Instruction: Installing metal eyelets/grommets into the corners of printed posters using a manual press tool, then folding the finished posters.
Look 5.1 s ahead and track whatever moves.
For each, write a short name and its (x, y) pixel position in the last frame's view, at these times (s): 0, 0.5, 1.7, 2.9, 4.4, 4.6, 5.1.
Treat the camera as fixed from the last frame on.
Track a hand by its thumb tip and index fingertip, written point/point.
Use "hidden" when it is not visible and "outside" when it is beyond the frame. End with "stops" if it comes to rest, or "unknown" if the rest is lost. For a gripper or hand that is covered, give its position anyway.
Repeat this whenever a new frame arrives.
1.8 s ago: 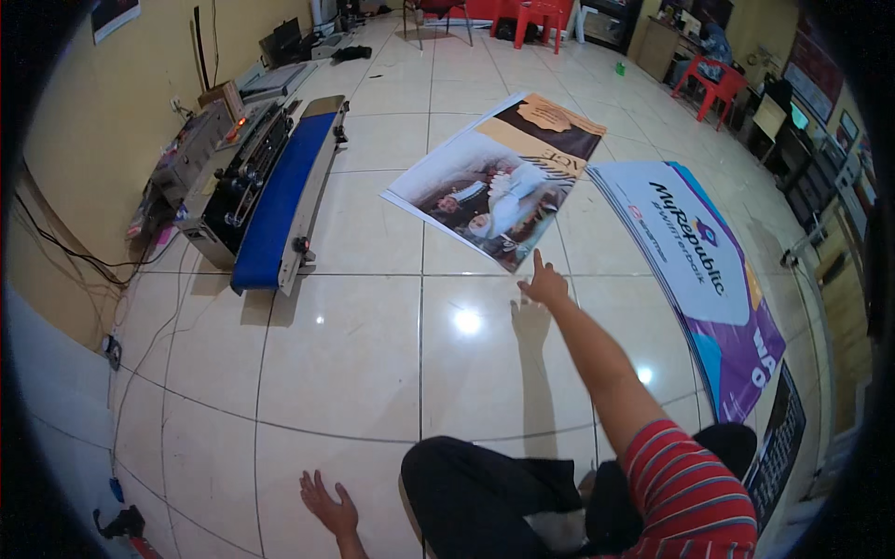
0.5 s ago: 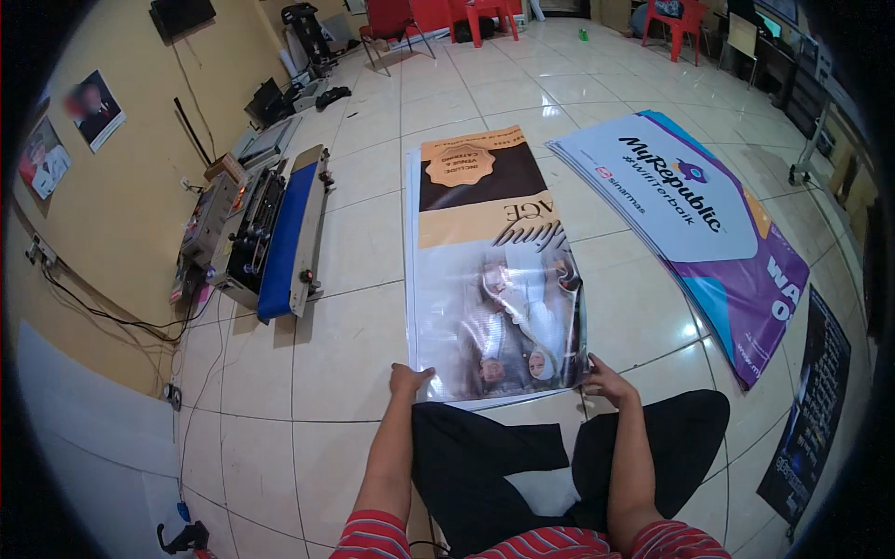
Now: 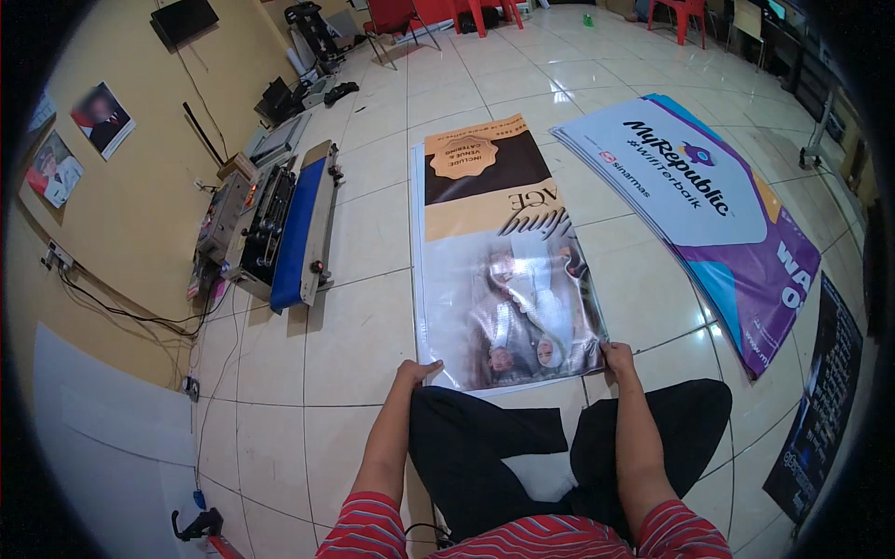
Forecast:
folded wedding poster: (501, 242) (493, 247) (484, 240) (506, 216) (575, 223) stops
black manual grommet press: hidden hidden hidden hidden outside outside (714, 378)
left hand: (439, 363)/(416, 377) (430, 369)/(421, 373) (409, 352)/(411, 353) (429, 348)/(429, 352) (531, 354)/(532, 356) (569, 358)/(570, 360) (568, 356)/(569, 360)
right hand: (598, 347)/(599, 352) (598, 347)/(599, 349) (589, 331)/(588, 333) (592, 249)/(597, 245) outside outside/(726, 554) (710, 389)/(712, 378)

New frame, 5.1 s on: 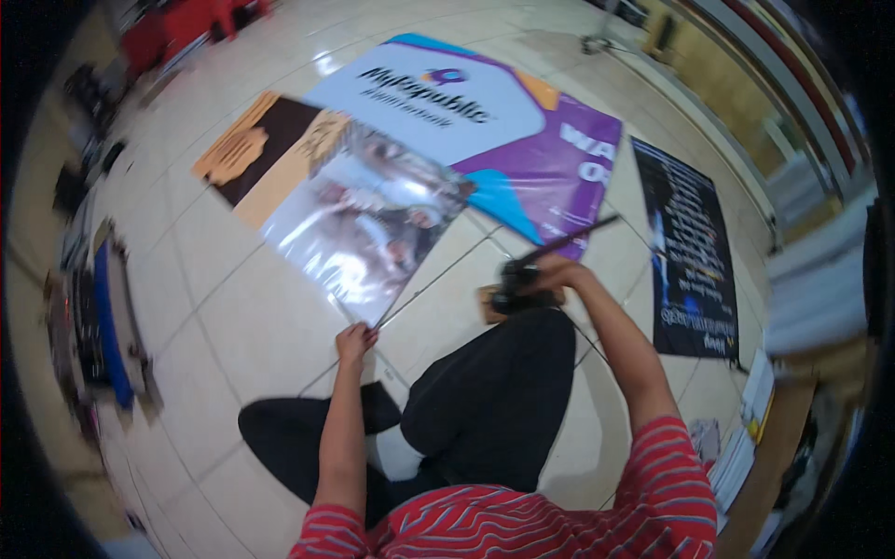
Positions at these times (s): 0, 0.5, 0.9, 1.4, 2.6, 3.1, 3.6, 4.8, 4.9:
folded wedding poster: (327, 189) (339, 186) (337, 188) (317, 195) (316, 190) (313, 196) (314, 196) (315, 201) (307, 203)
black manual grommet press: (520, 284) (430, 312) (441, 315) stops
cardboard box of metal eyelets: (705, 440) (705, 440) (705, 440) (682, 446) (597, 364) (601, 377) (602, 375) (578, 377) (578, 377)
left hand: (364, 323)/(369, 325) (351, 327)/(354, 330) (352, 326)/(356, 330) (359, 328)/(363, 329) (374, 325)/(375, 325) (377, 322)/(380, 324) (379, 326)/(382, 327) (369, 312)/(368, 311) (359, 300)/(358, 299)
right hand: (523, 296)/(523, 283) (430, 331)/(434, 316) (485, 342)/(487, 298) (673, 442)/(680, 442) (583, 361)/(586, 354) (601, 365)/(605, 364) (596, 355)/(600, 350) (462, 334)/(458, 325) (449, 322)/(454, 314)

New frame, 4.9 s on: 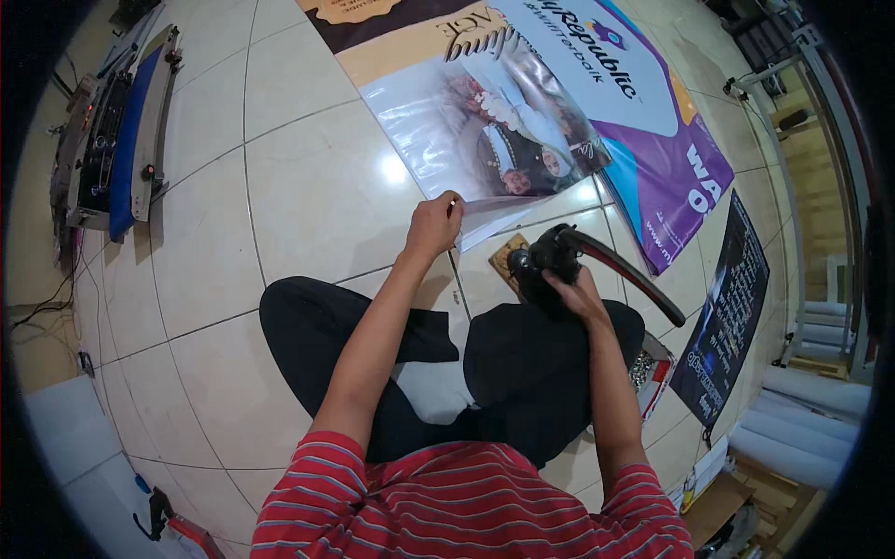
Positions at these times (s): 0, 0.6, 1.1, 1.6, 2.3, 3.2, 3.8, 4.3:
folded wedding poster: (454, 81) (442, 76) (446, 76) (460, 75) (441, 79) (435, 81) stops
black manual grommet press: (548, 263) (488, 244) stops
left hand: (462, 209)/(458, 207) (463, 229)/(455, 225) (461, 238)/(463, 242) (459, 241)/(461, 240) (457, 245)/(460, 243) (467, 251)/(463, 243) (464, 251)/(463, 245) (470, 248)/(470, 245)
right hand: (545, 277)/(547, 270) (489, 252)/(491, 243) (636, 362)/(639, 359) (591, 416)/(592, 408) (611, 415)/(614, 411) (492, 222)/(484, 216) (499, 225)/(496, 216) (532, 216)/(533, 204)

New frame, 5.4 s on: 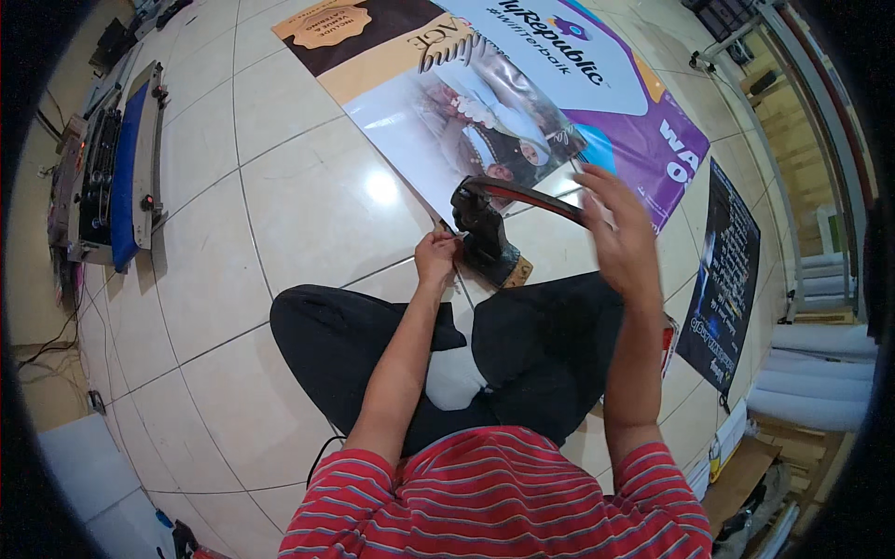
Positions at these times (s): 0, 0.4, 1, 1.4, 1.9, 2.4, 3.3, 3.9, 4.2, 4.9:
folded wedding poster: (424, 89) (421, 86) (423, 84) (425, 86) (426, 85) (423, 84) (423, 84) (449, 89) (449, 83) (421, 87)
left hand: (452, 242)/(450, 237) (457, 236)/(449, 239) (456, 238)/(449, 238) (455, 241)/(449, 239) (457, 239)/(449, 240) (428, 223)/(427, 221) (567, 190)/(552, 147) (436, 236)/(443, 225) (409, 150)/(406, 142) (392, 210)/(388, 207)
right hand: (592, 202)/(587, 187) (566, 216)/(565, 234) (561, 228)/(553, 241) (562, 228)/(554, 243) (560, 229)/(553, 243) (573, 225)/(560, 223) (565, 207)/(584, 204) (612, 270)/(623, 244) (635, 355)/(636, 350) (662, 342)/(665, 335)

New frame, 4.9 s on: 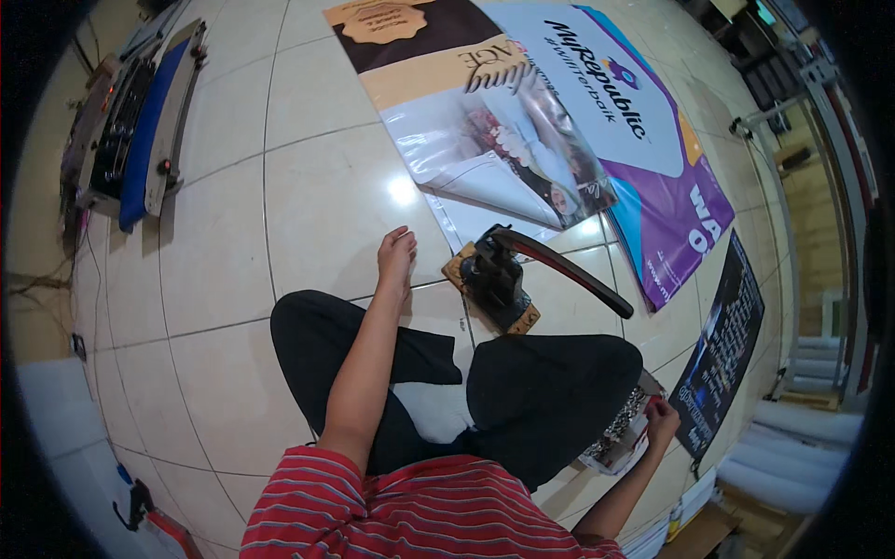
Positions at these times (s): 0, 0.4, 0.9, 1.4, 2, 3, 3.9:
black manual grommet press: (495, 277) (502, 278) (501, 280) (525, 304) (514, 290) (505, 275) (505, 275)
left hand: (413, 233)/(409, 228) (430, 237)/(433, 234) (440, 246)/(442, 246) (469, 249)/(470, 246) (487, 268)/(482, 267) (473, 273)/(476, 268) (472, 275)/(473, 271)
right hand: (649, 409)/(654, 402) (527, 270)/(527, 261) (519, 280)/(511, 266) (527, 320)/(531, 303) (511, 302)/(515, 289) (612, 428)/(608, 429) (602, 451)/(602, 443)

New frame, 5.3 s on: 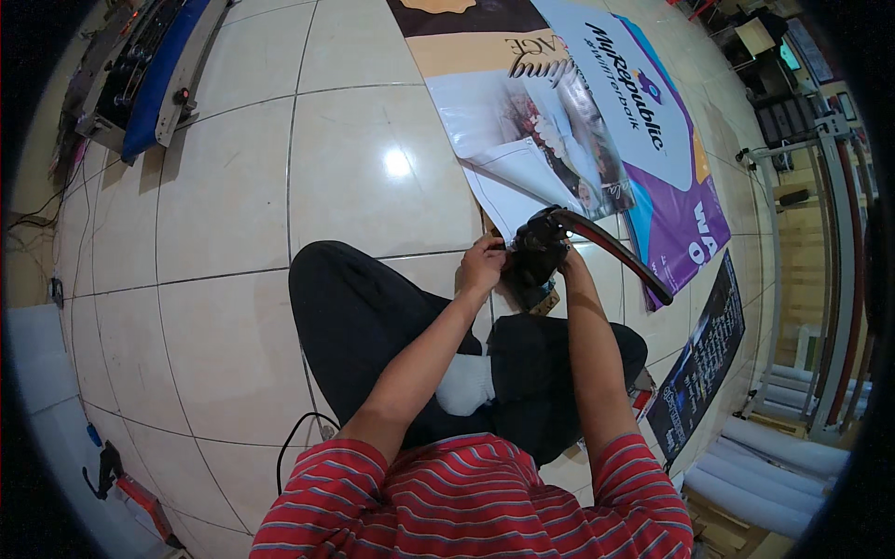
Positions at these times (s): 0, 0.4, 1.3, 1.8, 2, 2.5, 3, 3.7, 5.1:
folded wedding poster: (506, 89) (508, 88) (522, 96) (559, 100) (559, 100) (559, 100) (577, 98) (530, 107) (466, 120)
black manual grommet press: (534, 254) (534, 254) (549, 259) (549, 245) (566, 249) (545, 241) (534, 251) (514, 300) (524, 307)
left hand: (498, 258)/(500, 242) (498, 258)/(501, 243) (499, 256)/(498, 242) (642, 240)/(653, 206) (641, 250)/(647, 217) (622, 242)/(626, 208) (628, 230)/(623, 213) (502, 186)/(494, 147) (354, 140)/(353, 142)
right hand: (540, 227)/(533, 225) (536, 235)/(532, 229) (622, 273)/(634, 253) (637, 270)/(658, 260) (638, 283)/(656, 276) (619, 262)/(639, 256) (542, 264)/(547, 243) (534, 279)/(519, 266) (600, 239)/(604, 220)

